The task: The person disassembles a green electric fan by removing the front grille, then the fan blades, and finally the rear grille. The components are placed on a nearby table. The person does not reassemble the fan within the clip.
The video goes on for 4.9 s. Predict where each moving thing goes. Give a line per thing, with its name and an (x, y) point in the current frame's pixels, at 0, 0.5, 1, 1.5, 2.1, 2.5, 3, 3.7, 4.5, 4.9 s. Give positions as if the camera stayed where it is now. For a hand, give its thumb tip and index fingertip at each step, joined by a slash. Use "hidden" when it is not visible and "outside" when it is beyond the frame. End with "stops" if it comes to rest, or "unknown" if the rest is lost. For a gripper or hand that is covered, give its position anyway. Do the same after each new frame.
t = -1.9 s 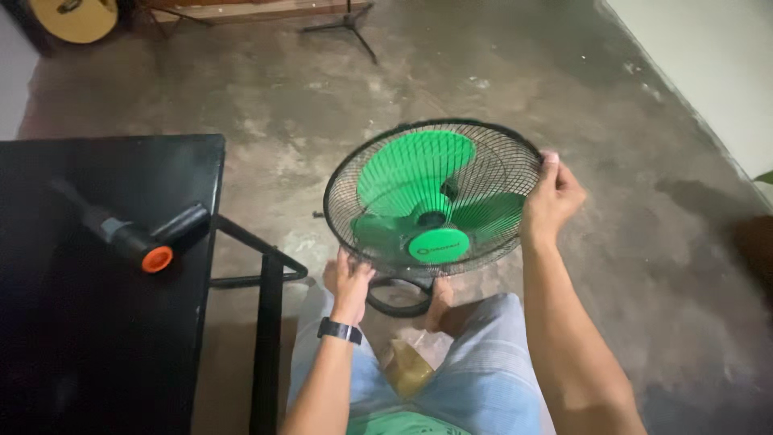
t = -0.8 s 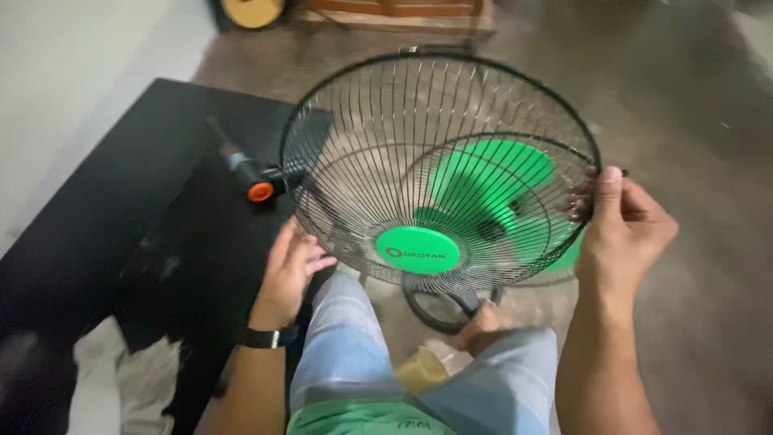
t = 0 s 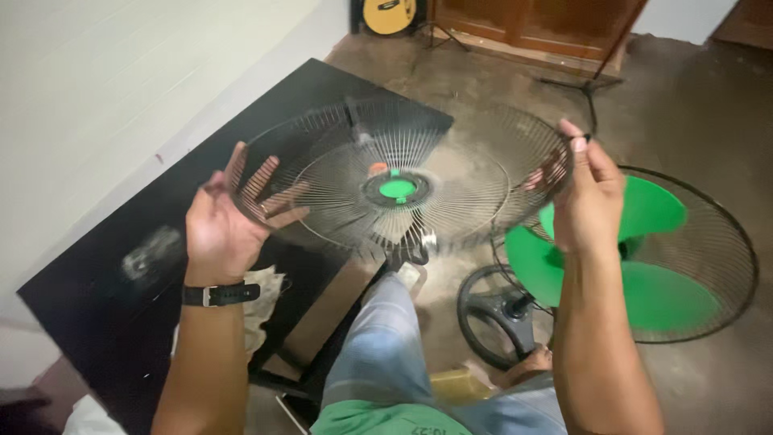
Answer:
front wire grille with green badge: (397, 185) (300, 183) (159, 233) (139, 259) (128, 264) stops
black handheld blower with orange cap: (373, 152) (373, 152) (373, 152) (373, 152) (373, 152) (373, 152) (379, 133) (362, 173) (245, 339) (245, 339)
off-white cloth rag: (256, 308) (256, 308) (256, 308) (256, 308) (256, 308) (256, 308) (256, 308) (255, 299) (182, 350) (174, 344)
left hand: (213, 177)/(248, 147) (173, 238)/(161, 212) (59, 339)/(23, 315) (57, 371)/(4, 356) (62, 372)/(8, 372) (60, 373)/(10, 378) (92, 349)/(67, 343) (236, 337)/(237, 313) (168, 392)/(170, 368) (210, 383)/(208, 364)
right hand: (578, 139)/(557, 124) (417, 151)/(402, 147) (258, 244)/(254, 233) (222, 246)/(229, 226) (212, 243)/(231, 217) (228, 234)/(238, 209) (369, 159)/(382, 127) (372, 193)/(364, 156) (281, 300)/(233, 308) (280, 307)/(231, 317)

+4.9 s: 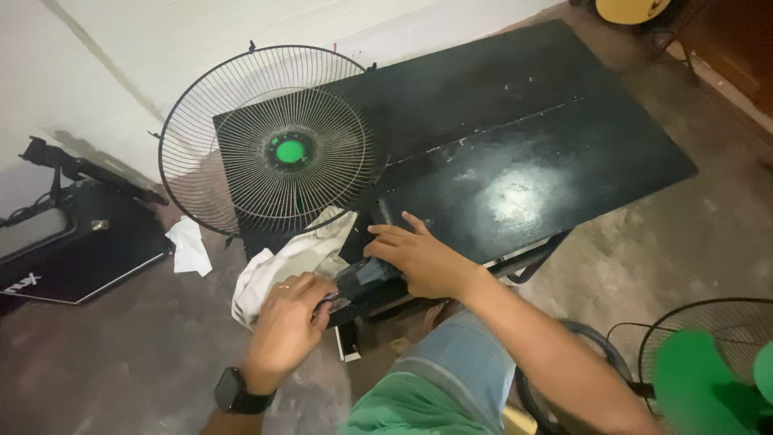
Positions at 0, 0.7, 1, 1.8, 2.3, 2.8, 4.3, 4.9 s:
black handheld blower with orange cap: (362, 278) (373, 249) (373, 249) hidden hidden hidden hidden hidden
green three-blade propeller: (713, 381) (713, 381) (713, 381) (713, 381) outside outside outside outside
green stand fan body with rear grille: (719, 356) (719, 356) (719, 356) outside outside outside outside outside
left hand: (328, 306)/(333, 288) (513, 292)/(521, 282) (646, 307)/(656, 303) (731, 300)/(758, 281) (745, 354)/outside (758, 369)/(768, 346) (770, 343)/(764, 332) outside
right hand: (411, 272)/(367, 256) (550, 303)/(557, 276) (664, 364)/(664, 354) outside/(748, 415) outside/(756, 429) outside/(762, 429) outside/(759, 418) outside

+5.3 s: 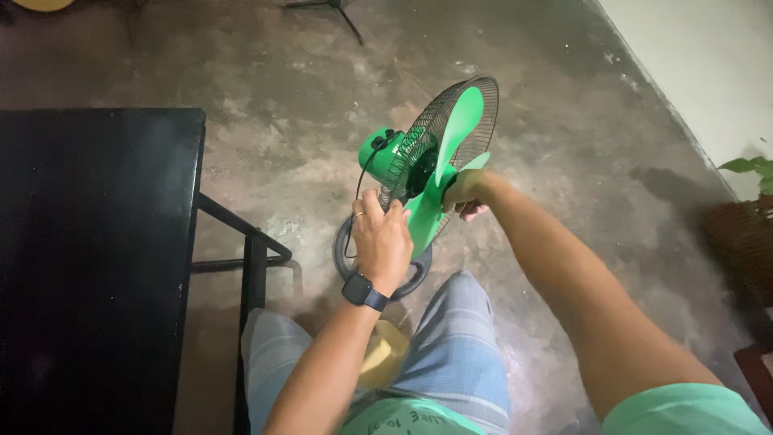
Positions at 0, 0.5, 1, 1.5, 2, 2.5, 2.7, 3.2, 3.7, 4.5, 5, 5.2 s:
green stand fan body with rear grille: (425, 161) (424, 159) (422, 156) (420, 157) (418, 157) (420, 158) (422, 158) (421, 158) (418, 156) (433, 160) (440, 164) (442, 165)
right hand: (447, 212)/(455, 209) (441, 196)/(453, 190) (451, 188)/(456, 192) (451, 190)/(455, 189) (441, 193)/(456, 186) (454, 201)/(462, 206) (450, 208)/(454, 209) (457, 191)/(457, 192) (446, 195)/(458, 190) (456, 188)/(463, 191) (453, 204)/(466, 190) (462, 196)/(461, 200)

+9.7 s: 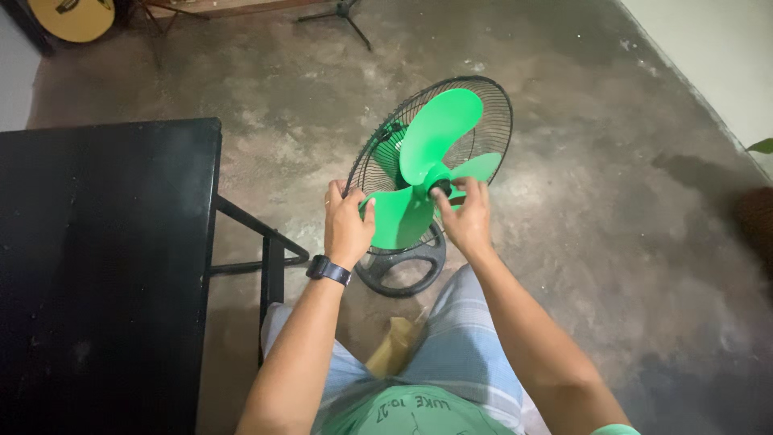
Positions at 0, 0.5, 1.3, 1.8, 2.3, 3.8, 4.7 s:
black blade lock nut: (441, 188) (438, 188) (439, 190) (438, 188) (437, 191) (439, 192) (388, 208)
left hand: (373, 203)/(364, 202) (371, 203)/(362, 202) (374, 210)/(360, 190) (362, 222)/(354, 208) (362, 220)/(355, 210) (361, 221)/(352, 209) (383, 232)/(381, 194)
right hand: (437, 193)/(455, 183) (443, 186)/(453, 183) (438, 190)/(448, 185) (435, 191)/(451, 189) (437, 190)/(449, 195) (437, 195)/(448, 198) (386, 219)/(391, 199)

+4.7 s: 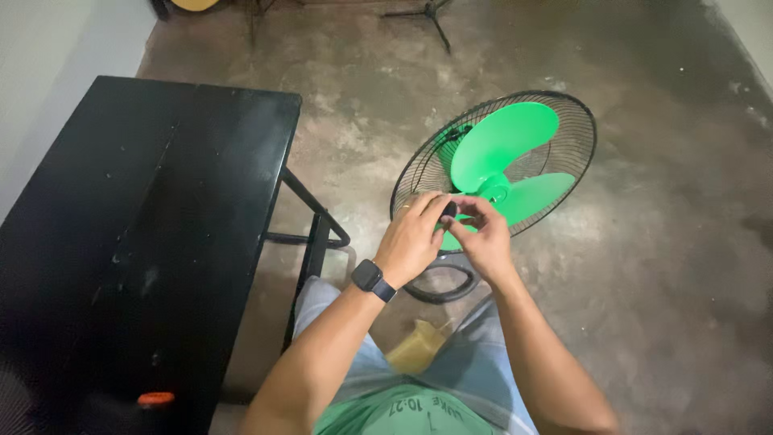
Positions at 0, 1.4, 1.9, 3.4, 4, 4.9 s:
green three-blade propeller: (493, 185) (493, 185) (493, 185) (493, 185) (493, 185) (475, 193)
left hand: (441, 231)/(447, 194) (26, 261)/(29, 250) (48, 263)/(50, 252) (386, 221)/(385, 216) (386, 221)/(385, 216) (380, 225)/(378, 216)
right hand: (444, 221)/(453, 202) (179, 321)/(169, 304) (186, 311)/(173, 295) (464, 228)/(465, 220) (470, 223)/(473, 216) (452, 207)/(493, 175)

